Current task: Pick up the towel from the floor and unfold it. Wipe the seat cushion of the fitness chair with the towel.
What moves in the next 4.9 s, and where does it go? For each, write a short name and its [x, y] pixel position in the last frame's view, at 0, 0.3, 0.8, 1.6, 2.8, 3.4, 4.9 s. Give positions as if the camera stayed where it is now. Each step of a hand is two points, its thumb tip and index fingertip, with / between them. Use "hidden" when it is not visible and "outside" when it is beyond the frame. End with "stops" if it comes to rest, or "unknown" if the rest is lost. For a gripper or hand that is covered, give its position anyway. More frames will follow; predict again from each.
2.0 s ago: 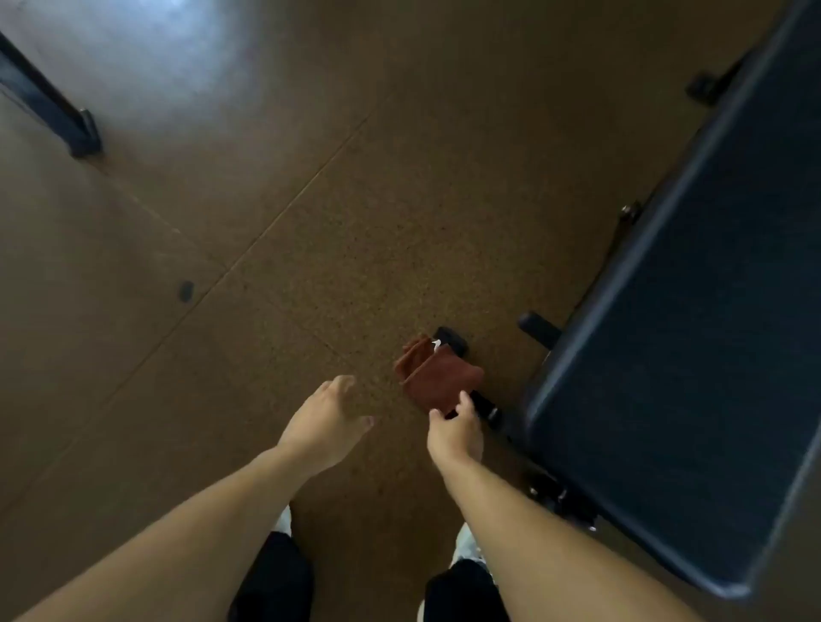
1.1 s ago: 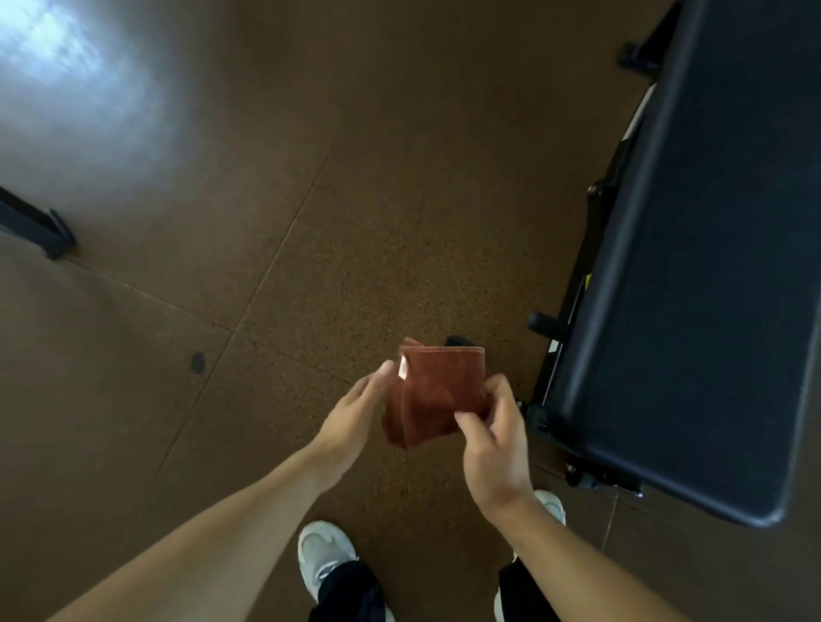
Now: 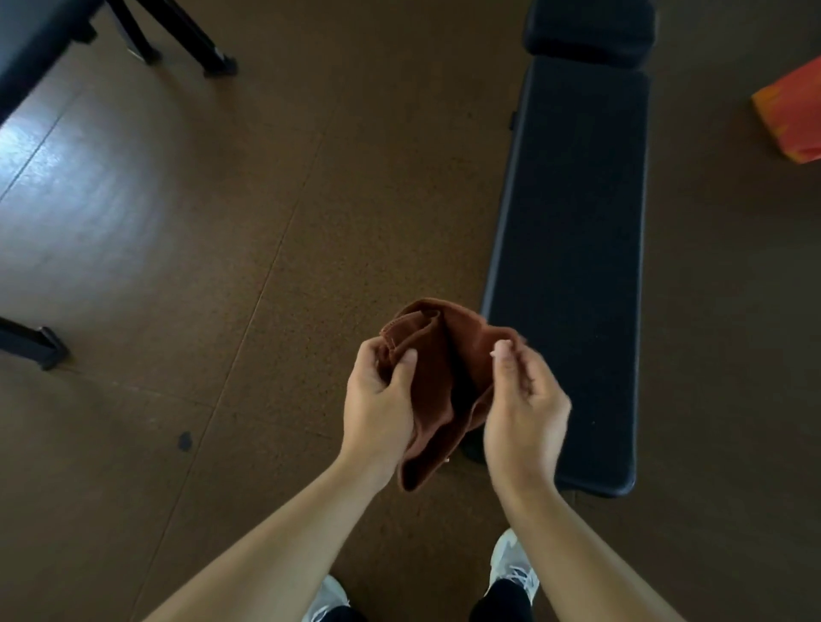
brown towel: [443, 378] [450, 359] [462, 388] [576, 340] [588, 406] [560, 389] [548, 409]
left hand: [410, 349]/[413, 336] [423, 351]/[459, 343] [395, 341]/[402, 338] [465, 288]/[501, 274] [491, 368]/[500, 366] [544, 405]/[537, 359] [602, 441]/[545, 422]
right hand: [506, 348]/[490, 343] [441, 387]/[461, 346] [554, 362]/[527, 368] [678, 286]/[655, 298] [704, 419]/[681, 426] [584, 395]/[595, 372] [563, 403]/[524, 387]

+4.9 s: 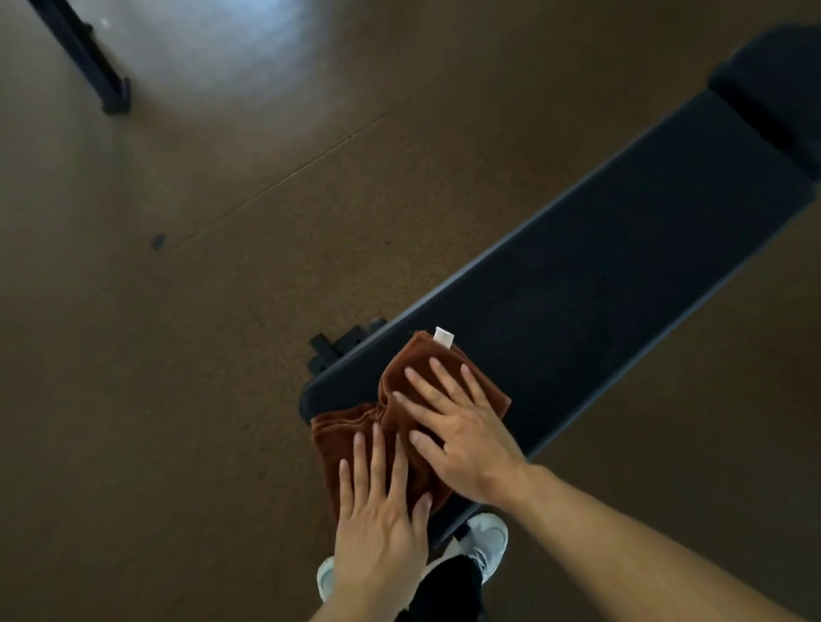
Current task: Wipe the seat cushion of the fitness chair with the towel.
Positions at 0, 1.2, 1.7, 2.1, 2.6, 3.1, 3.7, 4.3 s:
brown towel: [400, 426] [531, 313] [359, 450] [447, 346] [601, 270] [386, 483] [535, 315] [666, 244]
left hand: [429, 495]/[395, 437] [579, 367]/[529, 327] [418, 520]/[371, 478] [489, 376]/[446, 339] [680, 325]/[620, 286] [510, 560]/[441, 541] [625, 368]/[538, 317] [733, 354]/[671, 299]
right hand: [410, 428]/[392, 387] [532, 302]/[519, 257] [342, 493]/[318, 441] [437, 323]/[415, 290] [574, 255]/[558, 216] [387, 526]/[346, 498] [499, 284]/[470, 256] [667, 244]/[641, 216]

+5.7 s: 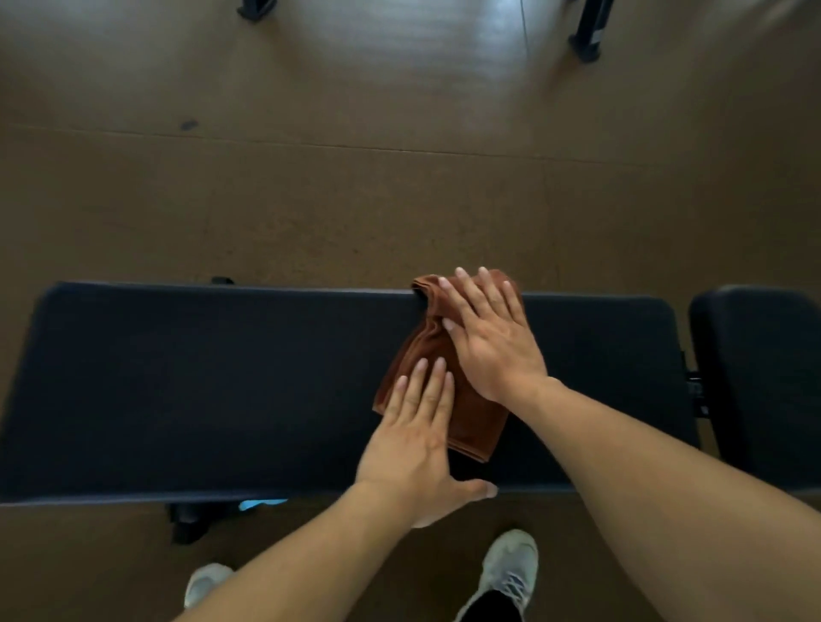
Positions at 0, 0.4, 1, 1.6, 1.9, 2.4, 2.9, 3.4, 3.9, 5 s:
brown towel: [446, 363] [584, 389] [157, 419] [92, 413] [367, 380] [669, 388] [563, 413] [457, 387] [657, 362] [327, 420]
left hand: [497, 476]/[444, 363] [598, 520]/[572, 414] [175, 605]/[161, 514] [102, 492]/[73, 420] [374, 423]/[351, 364] [674, 445]/[667, 386] [554, 559]/[524, 488] [459, 472]/[426, 411] [663, 380]/[639, 322] [333, 580]/[325, 492]
right hand: [450, 316]/[446, 275] [583, 370]/[583, 329] [142, 465]/[131, 415] [80, 407]/[69, 363] [360, 357]/[351, 312] [673, 380]/[669, 338] [548, 456]/[536, 409] [435, 387]/[417, 348] [644, 311]/[633, 275] [322, 469]/[294, 438]

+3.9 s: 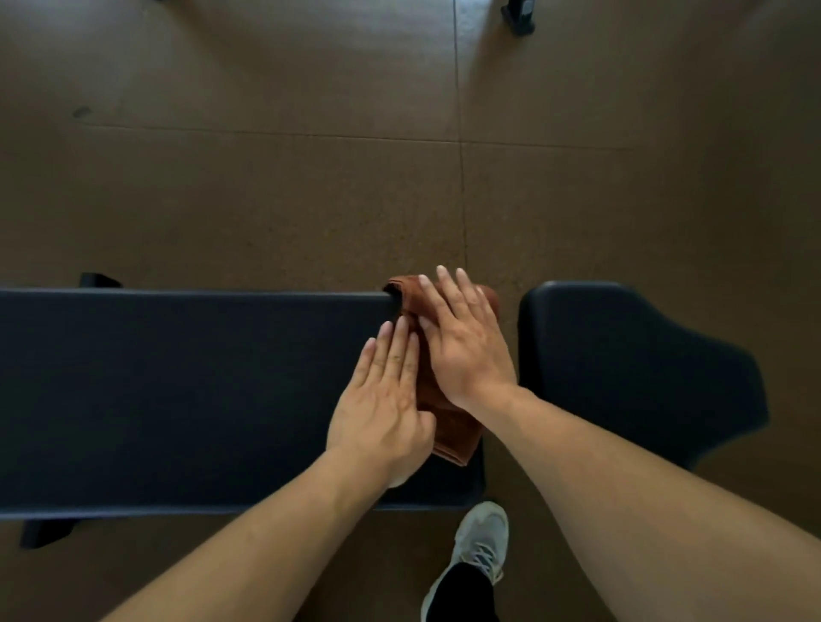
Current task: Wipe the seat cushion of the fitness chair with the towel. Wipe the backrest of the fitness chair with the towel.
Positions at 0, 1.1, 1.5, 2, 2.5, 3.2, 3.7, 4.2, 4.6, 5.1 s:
brown towel: [434, 369] [49, 434] outside [272, 474] [485, 508] [631, 426] [628, 343] [632, 319] [676, 375] [612, 436]
left hand: [430, 390]/[411, 325] [35, 608]/[47, 511] outside [228, 443]/[228, 420] [454, 458]/[452, 462] [624, 456]/[603, 398] [631, 369]/[607, 313] [655, 310]/[622, 269] [736, 387]/[694, 331] [593, 524]/[526, 459]
right hand: [426, 312]/[427, 272] [14, 490]/outside outside [261, 517]/[244, 476] [521, 536]/[531, 531] [636, 426]/[658, 389] [630, 335]/[631, 292] [666, 290]/[634, 295] [725, 349]/[694, 321] [571, 462]/[549, 411]

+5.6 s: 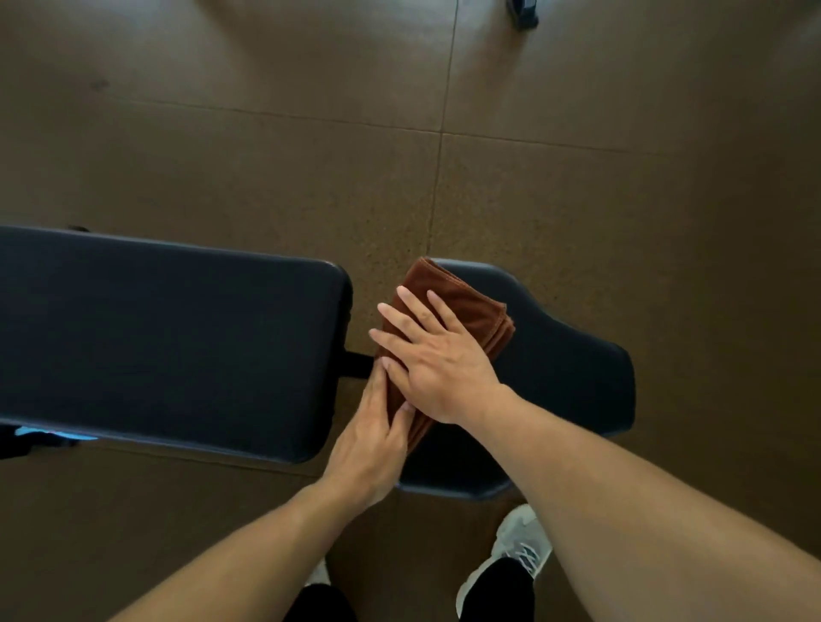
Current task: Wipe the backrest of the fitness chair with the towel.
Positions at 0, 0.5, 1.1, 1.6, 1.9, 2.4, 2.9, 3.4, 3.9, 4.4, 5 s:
brown towel: [436, 344] [480, 306] [541, 403] [444, 409] [424, 373] [465, 339] [547, 409] [421, 411] [450, 341] [576, 409] [421, 421]
left hand: [417, 394]/[385, 350] [493, 315]/[475, 263] [564, 454]/[547, 385] [407, 473]/[389, 414] [403, 399]/[378, 359] [464, 356]/[442, 304] [496, 506]/[513, 448] [293, 472]/[266, 406] [333, 514]/[287, 441] [352, 506]/[285, 440] [320, 530]/[293, 450]
right hand: [383, 355]/[374, 327] [489, 279]/[486, 246] [563, 408]/[562, 359] [403, 436]/[396, 387] [383, 365]/[369, 337] [489, 300]/[478, 256] [561, 380]/[556, 336] [373, 453]/[371, 414] [419, 303]/[410, 270] [610, 375]/[615, 350] [392, 490]/[372, 447]

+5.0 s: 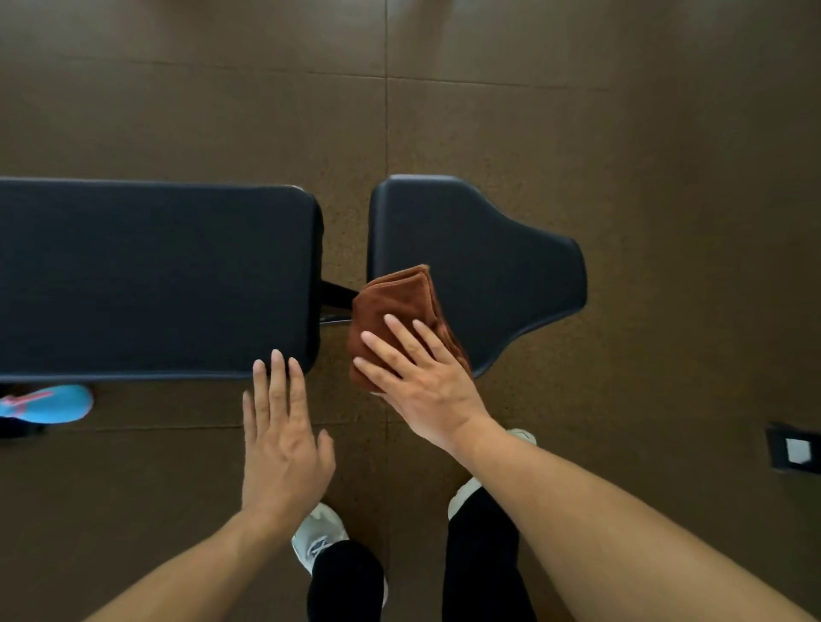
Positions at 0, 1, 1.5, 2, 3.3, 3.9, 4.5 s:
brown towel: [404, 327] [518, 259] [515, 251] [539, 309] [459, 248] [537, 301] [340, 319]
left hand: [323, 437]/[288, 365] [485, 286]/[436, 248] [502, 288]/[437, 238] [455, 347]/[434, 286] [419, 282]/[380, 242] [412, 295]/[382, 250] [250, 427]/[261, 419]
right hand: [385, 391]/[362, 355] [496, 180]/[479, 193] [492, 196]/[476, 173] [563, 285]/[587, 270] [458, 178]/[458, 164] [549, 288]/[566, 267] [340, 285]/[337, 282]

